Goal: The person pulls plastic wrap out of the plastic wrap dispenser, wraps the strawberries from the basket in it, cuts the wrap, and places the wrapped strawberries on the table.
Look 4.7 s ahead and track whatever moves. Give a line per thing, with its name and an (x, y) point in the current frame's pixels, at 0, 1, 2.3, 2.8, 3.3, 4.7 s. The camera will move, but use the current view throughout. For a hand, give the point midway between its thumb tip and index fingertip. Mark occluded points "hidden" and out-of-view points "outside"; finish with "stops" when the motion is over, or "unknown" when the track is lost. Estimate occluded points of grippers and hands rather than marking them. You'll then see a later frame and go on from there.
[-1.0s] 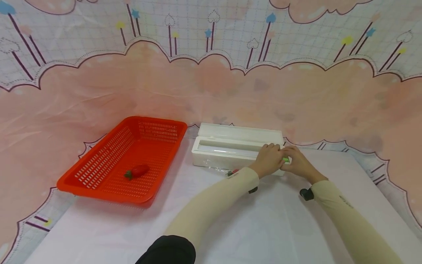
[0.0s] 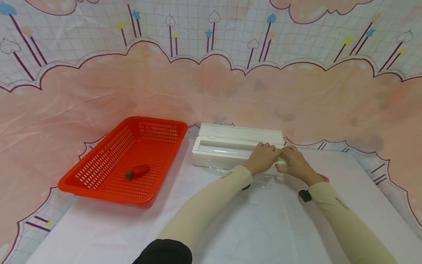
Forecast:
green cutter slider: (280, 158) (251, 156) (211, 151) hidden hidden (196, 149)
clear plastic wrap sheet: (221, 170) (221, 170) (221, 170) (221, 170) (221, 170) (241, 170)
left hand: (275, 157) (248, 155) (210, 149) unknown
right hand: (272, 160) (272, 161) (272, 161) (272, 161) (272, 161) (241, 175)

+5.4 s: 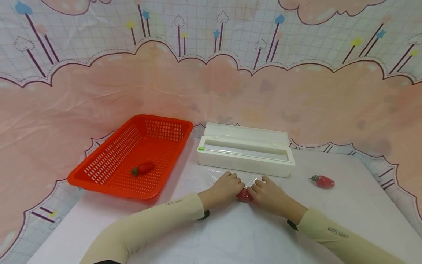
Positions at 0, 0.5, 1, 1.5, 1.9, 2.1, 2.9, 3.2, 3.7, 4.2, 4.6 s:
red strawberry: (244, 195) (243, 207) (245, 208) (245, 201) (244, 199) stops
clear plastic wrap sheet: (244, 188) (242, 199) (245, 202) (245, 203) (244, 201) (245, 201) (245, 200) stops
left hand: (235, 191) (234, 208) (237, 207) (236, 202) (236, 198) stops
right hand: (247, 194) (246, 208) (246, 208) (244, 202) stops

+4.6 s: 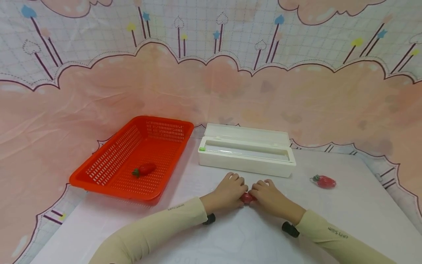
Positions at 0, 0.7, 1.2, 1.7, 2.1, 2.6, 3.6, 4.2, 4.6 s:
left hand: (239, 199) (238, 197) (239, 197) (239, 198) (239, 197) (238, 195) (239, 194) (225, 193) (234, 199)
right hand: (246, 200) (245, 197) (245, 196) (248, 197) (249, 195) (256, 202) (251, 196) stops

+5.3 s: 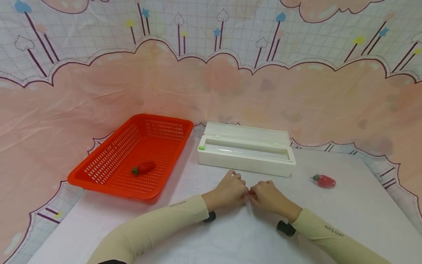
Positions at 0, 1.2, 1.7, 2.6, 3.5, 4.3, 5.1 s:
red strawberry: (249, 195) (247, 193) (249, 193) (275, 186) (333, 195) (336, 199) (340, 200)
clear plastic wrap sheet: (249, 198) (247, 193) (249, 193) (275, 186) (333, 195) (336, 198) (340, 200)
left hand: (240, 198) (237, 191) (237, 191) (268, 186) (321, 199) (330, 206) (305, 196)
right hand: (247, 199) (246, 196) (251, 195) (274, 187) (332, 200) (335, 201) (327, 191)

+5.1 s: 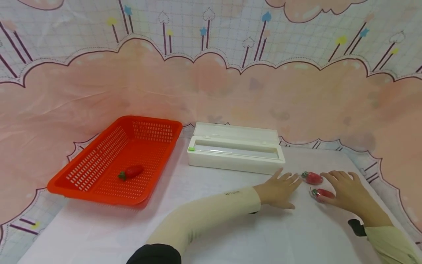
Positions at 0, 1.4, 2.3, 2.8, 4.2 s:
left hand: (294, 193) (199, 152) (201, 152) (200, 150) (200, 148)
right hand: (314, 187) (262, 156) (266, 155) (267, 152) (268, 156)

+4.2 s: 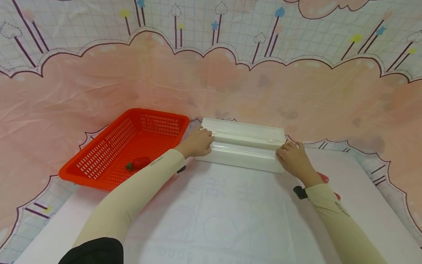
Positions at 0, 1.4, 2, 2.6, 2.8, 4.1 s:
clear plastic wrap sheet: (243, 150) (243, 146) (244, 142) (245, 138) (245, 138) (247, 129)
left hand: (207, 144) (202, 136) (201, 130) (201, 126) (202, 125) (202, 111)
right hand: (274, 155) (275, 149) (279, 141) (281, 135) (282, 133) (290, 122)

